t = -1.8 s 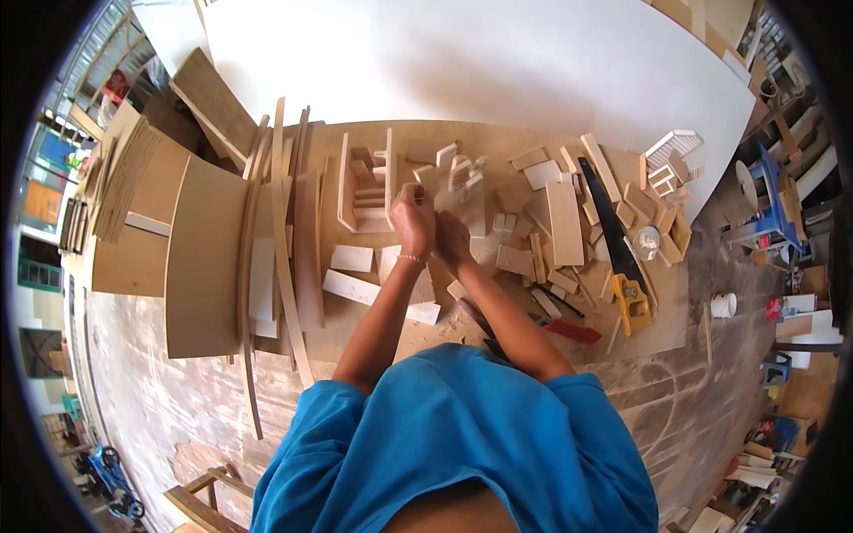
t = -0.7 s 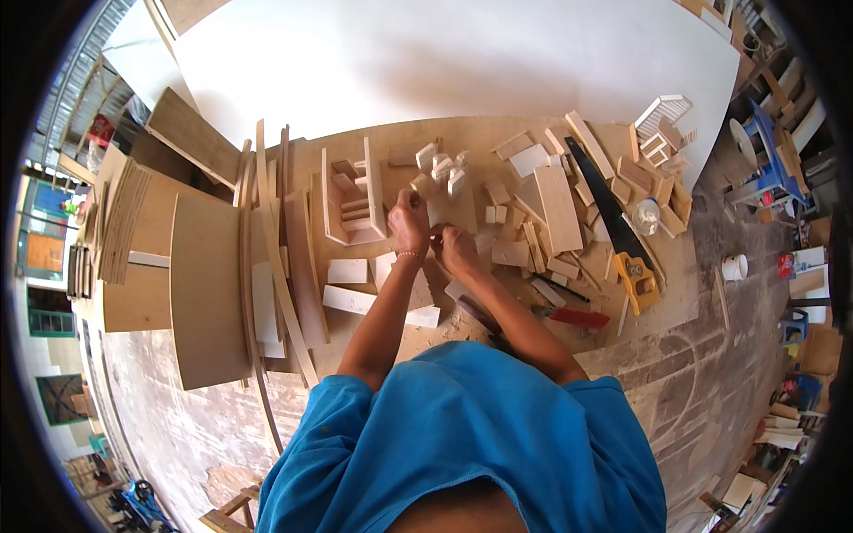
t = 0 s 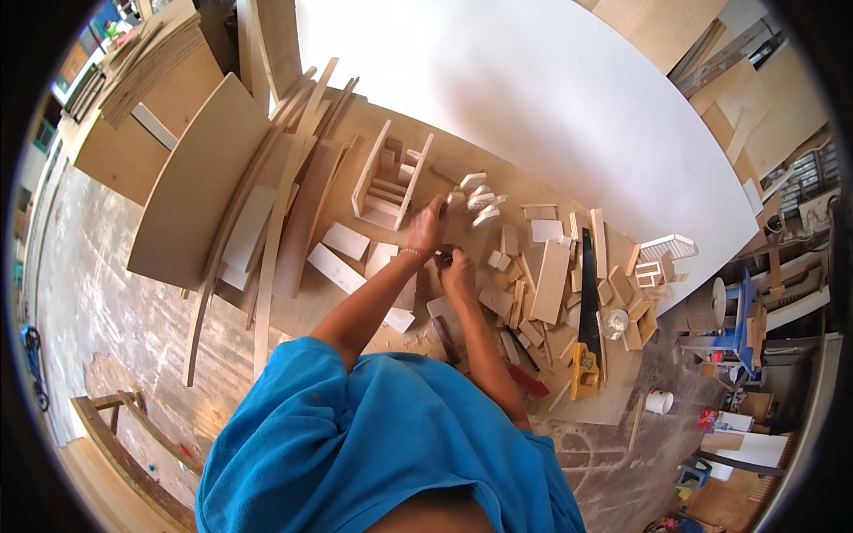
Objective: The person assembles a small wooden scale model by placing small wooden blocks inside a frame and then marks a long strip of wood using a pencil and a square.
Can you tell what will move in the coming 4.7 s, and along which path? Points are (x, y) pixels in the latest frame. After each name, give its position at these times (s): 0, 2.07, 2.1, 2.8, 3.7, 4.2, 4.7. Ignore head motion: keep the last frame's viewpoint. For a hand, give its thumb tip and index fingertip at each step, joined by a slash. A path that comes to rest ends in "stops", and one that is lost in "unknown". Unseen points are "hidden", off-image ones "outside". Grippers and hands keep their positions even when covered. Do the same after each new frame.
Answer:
flat pale wooden piece: (496, 301) (491, 269) (496, 271) (488, 276) stops
small narrow wooden block: (441, 213) (425, 229) stops
left hand: (446, 213)/(441, 207) (403, 268)/(398, 259) (401, 268)/(395, 259) (344, 293)/(350, 279) (483, 282)/(476, 255) (478, 299)/(482, 295) (508, 324)/(514, 320)
right hand: (440, 254)/(441, 247) (500, 279)/(502, 274) (504, 280)/(507, 276) (403, 286)/(428, 263) (550, 305)/(569, 288) (531, 306)/(527, 298) (537, 331)/(538, 317)

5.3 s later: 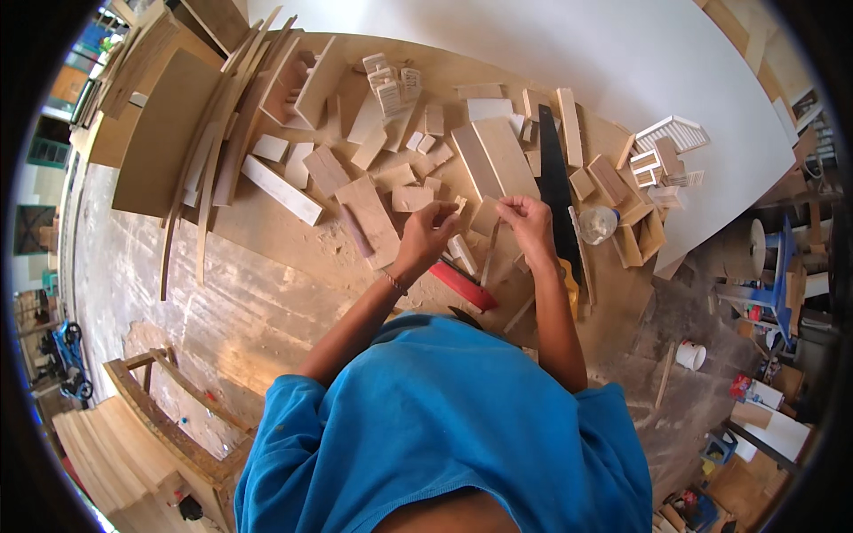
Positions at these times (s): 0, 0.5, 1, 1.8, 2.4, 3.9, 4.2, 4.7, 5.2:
wooden model frame with shelves: (301, 83) (301, 83) (301, 83) (301, 83) (301, 83) (319, 80) (313, 80) stops
small wooden shelf block: hidden hidden (436, 221) (341, 172) (294, 97) (299, 119) (296, 122) (304, 126) (310, 124)
thin wooden stick: (492, 249) (465, 236) (477, 221) hidden hidden hidden hidden hidden hidden
left hand: (456, 219)/(454, 210) (443, 211)/(441, 209) (429, 227)/(428, 223) (330, 166)/(339, 154) (258, 109)/(263, 104) (288, 125)/(295, 114) (278, 121)/(285, 114) (295, 157)/(299, 125) (294, 152)/(297, 120)
right hand: (499, 204)/(501, 203) (465, 256)/(472, 244) (476, 256)/(479, 241) (348, 171)/(351, 163) (292, 100)/(292, 96) (301, 109)/(310, 117) (308, 111)/(312, 118) (315, 149)/(321, 120) (318, 151)/(328, 119)

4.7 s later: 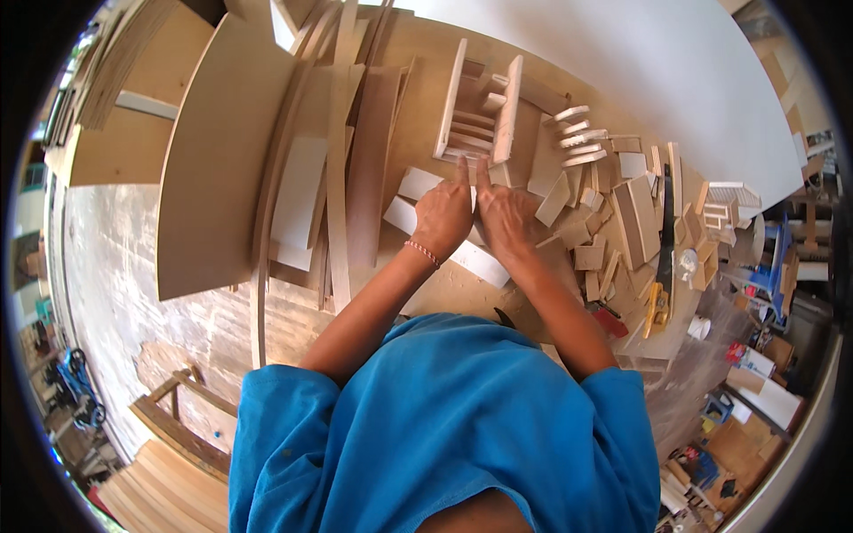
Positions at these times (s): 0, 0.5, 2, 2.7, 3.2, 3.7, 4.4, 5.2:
left hand: (459, 202)/(454, 157) (451, 193)/(449, 149) (443, 181)/(447, 147) (444, 182)/(448, 144) (444, 185)/(449, 149) (436, 185)/(450, 153) (443, 181)/(451, 153) (449, 187)/(452, 160)
right hand: (484, 195)/(488, 157) (475, 190)/(488, 153) (470, 161)/(475, 155) (477, 168)/(480, 157) (478, 192)/(483, 156) (472, 190)/(485, 155) (482, 178)/(480, 150) (481, 164)/(481, 157)

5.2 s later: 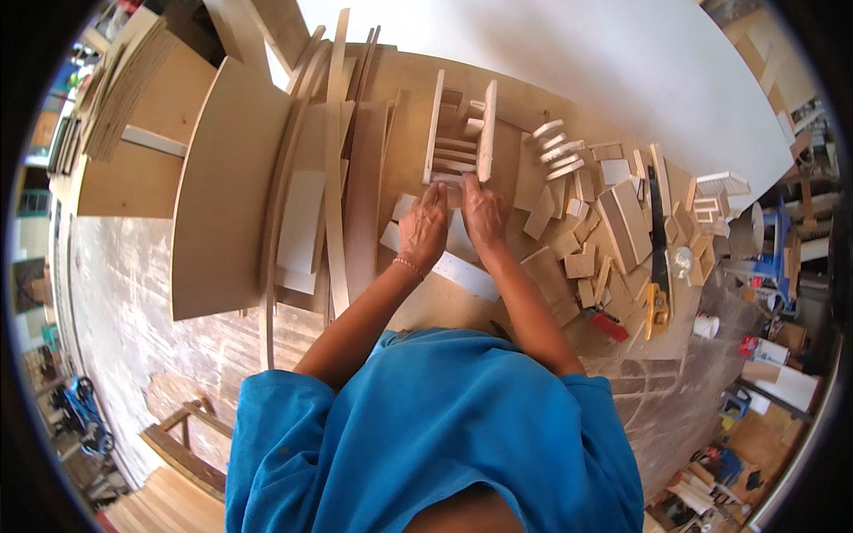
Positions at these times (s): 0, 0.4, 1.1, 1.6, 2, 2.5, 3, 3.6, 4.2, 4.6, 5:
wooden model frame with shelves: (461, 131) (461, 131) (461, 131) (461, 131) (461, 131) (461, 131) (459, 133) (461, 131) (461, 134) (456, 135) (451, 147)
small wooden shelf block: (452, 184) (446, 183) (455, 180) (453, 178) (451, 177) (457, 188) (458, 193) (468, 192) hidden hidden hidden
left hand: (439, 210)/(441, 185) (423, 209)/(431, 193) (438, 204)/(443, 174) (443, 194)/(440, 176) (438, 190)/(440, 176) (440, 192)/(441, 171) (438, 195)/(442, 178) (445, 192)/(445, 181) (431, 142)/(410, 134) (424, 71)/(422, 83) (389, 133)/(380, 157)
right hand: (468, 186)/(468, 180) (457, 183)/(461, 181) (462, 183)/(467, 182) (460, 181)/(462, 184) (462, 189)/(461, 180) (482, 198)/(487, 192) (478, 196)/(476, 188) (481, 196)/(481, 186) (473, 199)/(479, 200) (483, 184)/(495, 174) (507, 158)/(506, 150)

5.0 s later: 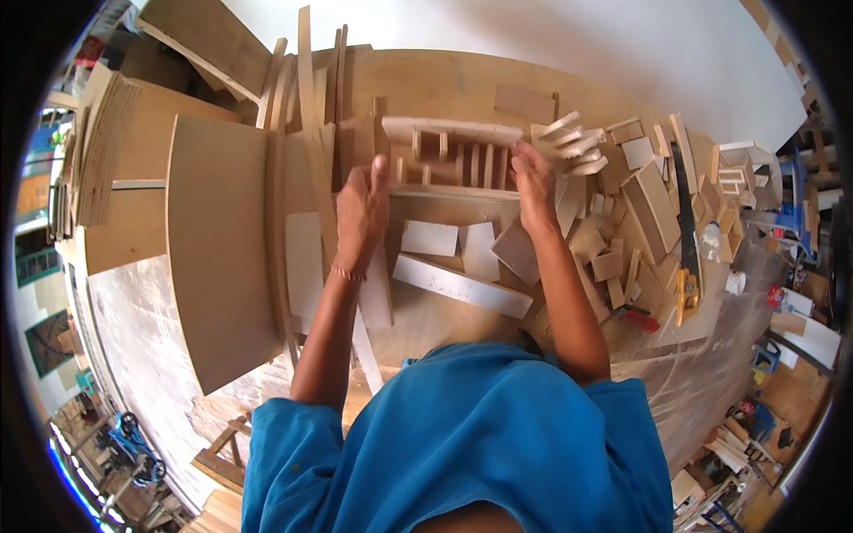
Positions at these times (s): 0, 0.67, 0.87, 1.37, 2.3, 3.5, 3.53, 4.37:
wooden model frame with shelves: (450, 159) (454, 177) stops
left hand: (377, 157)/(374, 180) (388, 173)/(386, 167) (391, 172)/(384, 169) (390, 167)/(385, 170) (468, 147)/(476, 146) stops
right hand: (517, 157)/(514, 145) (505, 166)/(513, 171) (505, 169)/(517, 175) (505, 170)/(517, 177) (494, 170)/(509, 169) (493, 166)/(504, 166) (493, 166)/(504, 166) (499, 168)/(508, 173)

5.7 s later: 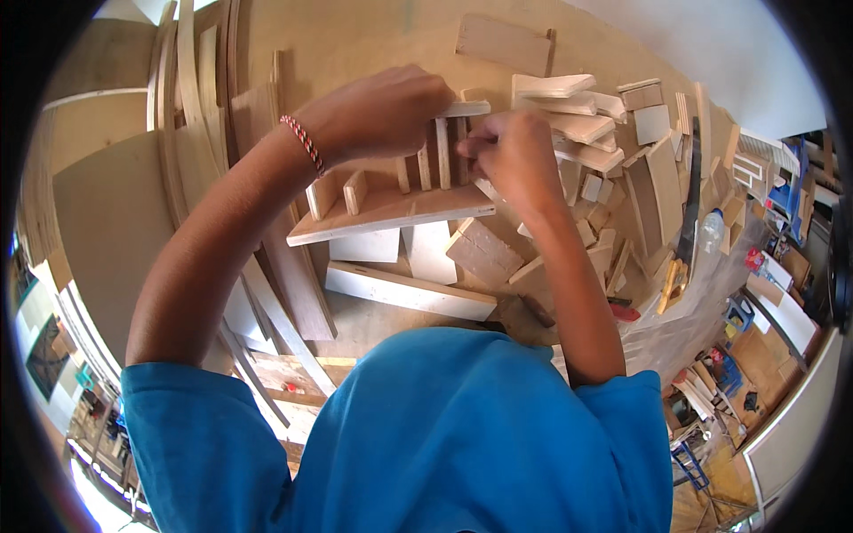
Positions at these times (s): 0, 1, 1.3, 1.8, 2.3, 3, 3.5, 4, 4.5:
wooden model frame with shelves: (391, 177) (373, 177) (361, 158) (403, 40) (387, 36) (350, 32) (374, 28) (367, 2) (360, 12)
left hand: (404, 123)/(421, 123) (402, 241)/(399, 228) (400, 184)/(399, 170) (356, 123)/(315, 57) (361, 121)/(329, 63) (329, 112)/(313, 54) (410, 132)/(412, 98) (396, 105)/(384, 58) (369, 101)/(354, 56)
right hand: (463, 145)/(473, 145) (458, 111)/(437, 84) (428, 100)/(431, 100) (433, 92)/(455, 63) (436, 99)/(458, 50) (390, 83)/(385, 79) (388, 73)/(386, 70) (378, 51)/(383, 43) (367, 54)/(369, 53)

